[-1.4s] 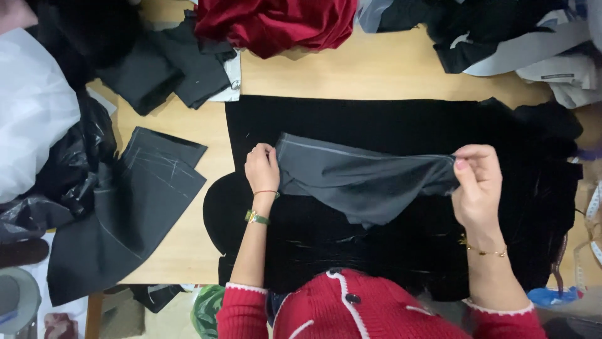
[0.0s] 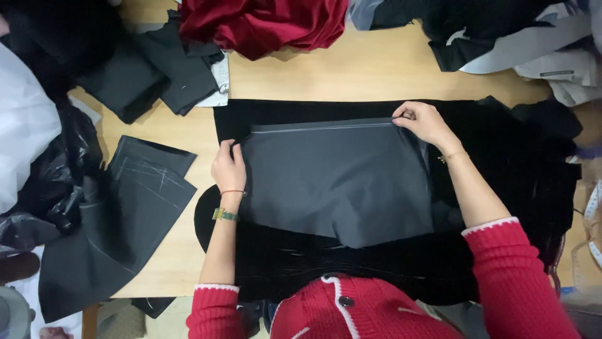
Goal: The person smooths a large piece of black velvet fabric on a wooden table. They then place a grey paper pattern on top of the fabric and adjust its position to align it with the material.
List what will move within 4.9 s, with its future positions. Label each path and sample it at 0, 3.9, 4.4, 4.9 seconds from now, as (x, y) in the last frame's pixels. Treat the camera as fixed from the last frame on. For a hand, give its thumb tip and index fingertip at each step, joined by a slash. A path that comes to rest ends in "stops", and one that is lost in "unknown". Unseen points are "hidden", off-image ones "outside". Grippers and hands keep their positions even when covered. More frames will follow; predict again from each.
grey chalk-marked pattern piece: (334, 179) (318, 154) (314, 157) (323, 161)
left hand: (235, 146)/(233, 143) (307, 172)/(287, 149) (313, 185)/(295, 161) (331, 202)/(316, 173)

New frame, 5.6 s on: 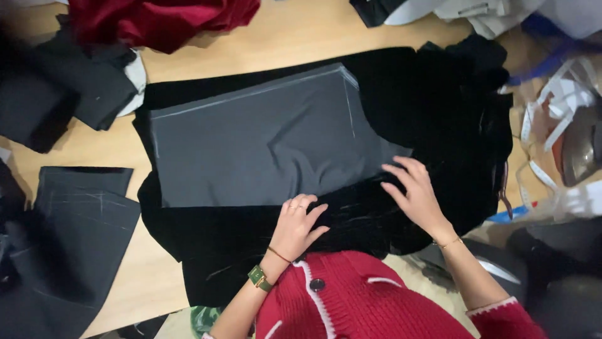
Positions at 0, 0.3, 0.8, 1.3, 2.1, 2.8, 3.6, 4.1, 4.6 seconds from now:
large black velvet fabric: (362, 202) (357, 204) (358, 205) (354, 203) (360, 199) (357, 203) (354, 198) (342, 206) (252, 230)
small dark cut fabric piece: (99, 85) (99, 85) (99, 85) (99, 85) (99, 85) (99, 85) (99, 85) (78, 66) (65, 63)
left hand: (325, 230)/(326, 206) (318, 232)/(320, 219) (329, 242)/(329, 240) (249, 208)/(228, 185) (246, 208)/(213, 180) (199, 129)/(184, 109) (143, 99)/(136, 93) (114, 97)/(93, 82) (101, 109)/(90, 83)
right hand: (384, 186)/(383, 167) (368, 224)/(364, 205) (379, 224)/(391, 232) (384, 207)/(388, 205) (427, 117)/(434, 101) (393, 62)/(390, 49) (399, 41)/(407, 32) (405, 47)/(404, 30) (400, 57)/(395, 41)

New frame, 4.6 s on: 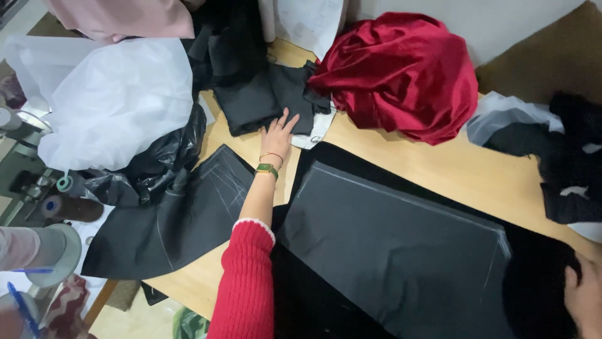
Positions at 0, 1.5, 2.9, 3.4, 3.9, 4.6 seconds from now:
large black velvet fabric: (320, 306) (320, 306) outside outside outside outside
left hand: (289, 134)/(298, 116) (291, 133)/(293, 118) (324, 154)/(323, 147) (316, 144)/(314, 138) (326, 146)/(323, 140) (321, 134)/(321, 126)
right hand: (570, 267)/(572, 248) (570, 265)/(578, 249) (533, 239)/(542, 238) (521, 219)/(521, 206) (492, 214)/(494, 209) (535, 212)/(538, 211)

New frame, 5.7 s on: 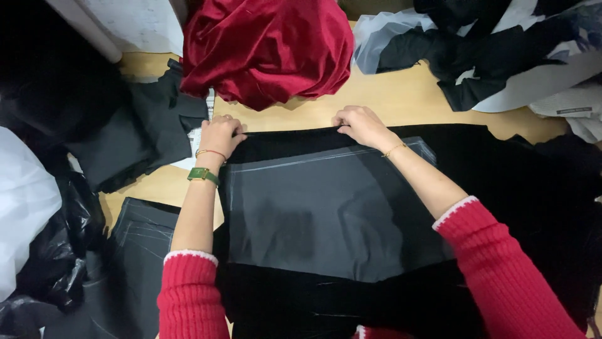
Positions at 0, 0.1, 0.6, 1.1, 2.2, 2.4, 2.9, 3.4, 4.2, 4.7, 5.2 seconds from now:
grey chalk-marked pattern piece: (339, 212) (339, 212) (339, 212) (339, 212) (337, 208) (334, 207) (332, 211) (344, 224) (331, 206) (334, 202) (343, 216)
large black velvet fabric: (423, 287) (423, 287) (418, 289) (413, 289) (411, 288) (411, 288) (411, 288) (411, 288) (411, 288) (411, 288) (392, 290)
left hand: (244, 139)/(238, 135) (244, 138)/(234, 135) (237, 141)/(226, 137) (223, 138)/(218, 134) (233, 167)/(226, 160) (231, 169)/(224, 165) (226, 168)/(222, 170) (191, 187)/(189, 186) (228, 216)/(210, 201) (214, 217)/(208, 212) (251, 253)/(241, 244)
right hand: (339, 132)/(337, 127) (338, 131)/(338, 127) (316, 135)/(311, 125) (303, 132)/(300, 130) (424, 123)/(429, 118) (418, 128)/(422, 126) (417, 148)/(422, 146) (483, 152)/(489, 150) (466, 182)/(470, 170) (495, 233)/(502, 219) (419, 295)/(420, 286)

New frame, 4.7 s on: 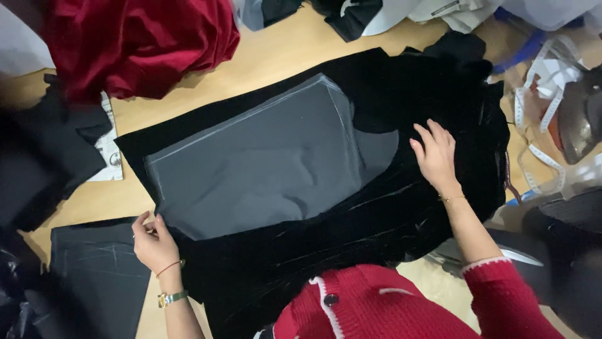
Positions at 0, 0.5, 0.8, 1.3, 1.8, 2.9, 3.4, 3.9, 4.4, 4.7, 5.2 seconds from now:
grey chalk-marked pattern piece: (265, 162) (271, 170) (271, 170) (271, 170) (271, 170) (269, 174) (272, 171) (275, 171) (268, 172) (267, 171) (271, 140)
large black velvet fabric: (362, 215) (347, 223) (349, 222) (358, 224) (350, 234) (351, 227) stops
left hand: (156, 218)/(147, 214) (200, 236)/(186, 232) (322, 262)/(318, 236) (310, 258)/(301, 249) (226, 262)/(199, 254) (167, 230)/(164, 233) (180, 236)/(164, 231) (177, 232)/(182, 234) (168, 210)/(172, 206) (161, 206)/(161, 202) (122, 196)/(120, 180)
right hand: (412, 139)/(415, 125) (361, 215)/(361, 208) (369, 237)/(369, 228) (388, 231)/(394, 223) (385, 206)/(390, 190) (395, 141)/(401, 139) (398, 149)/(403, 150) (387, 164)/(389, 151) (373, 162)/(381, 147) (373, 156)/(366, 147) (421, 95)/(416, 86)

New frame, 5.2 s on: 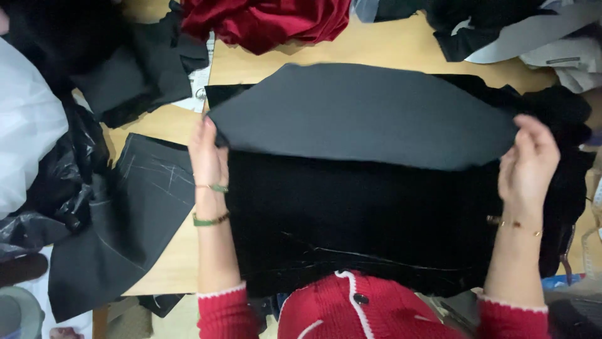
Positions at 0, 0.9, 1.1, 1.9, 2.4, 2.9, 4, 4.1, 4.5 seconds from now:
grey chalk-marked pattern piece: (362, 118) (350, 141) (350, 146) (352, 150) (355, 145) (353, 148) (358, 149) stops
left hand: (210, 119)/(212, 105) (227, 164)/(227, 172) (232, 171)/(228, 171) (227, 172)/(223, 172) (227, 172)/(224, 176) (230, 171)/(227, 174) (227, 176)/(224, 180) (224, 176)/(221, 180) (268, 148)/(262, 125)
right hand: (519, 130)/(517, 120) (457, 174)/(458, 167) (435, 189)/(434, 181) (433, 199)/(427, 194) (471, 166)/(473, 156) (469, 144)/(468, 148) (496, 150)/(495, 138) (494, 150)/(496, 139) (465, 154)/(475, 141)

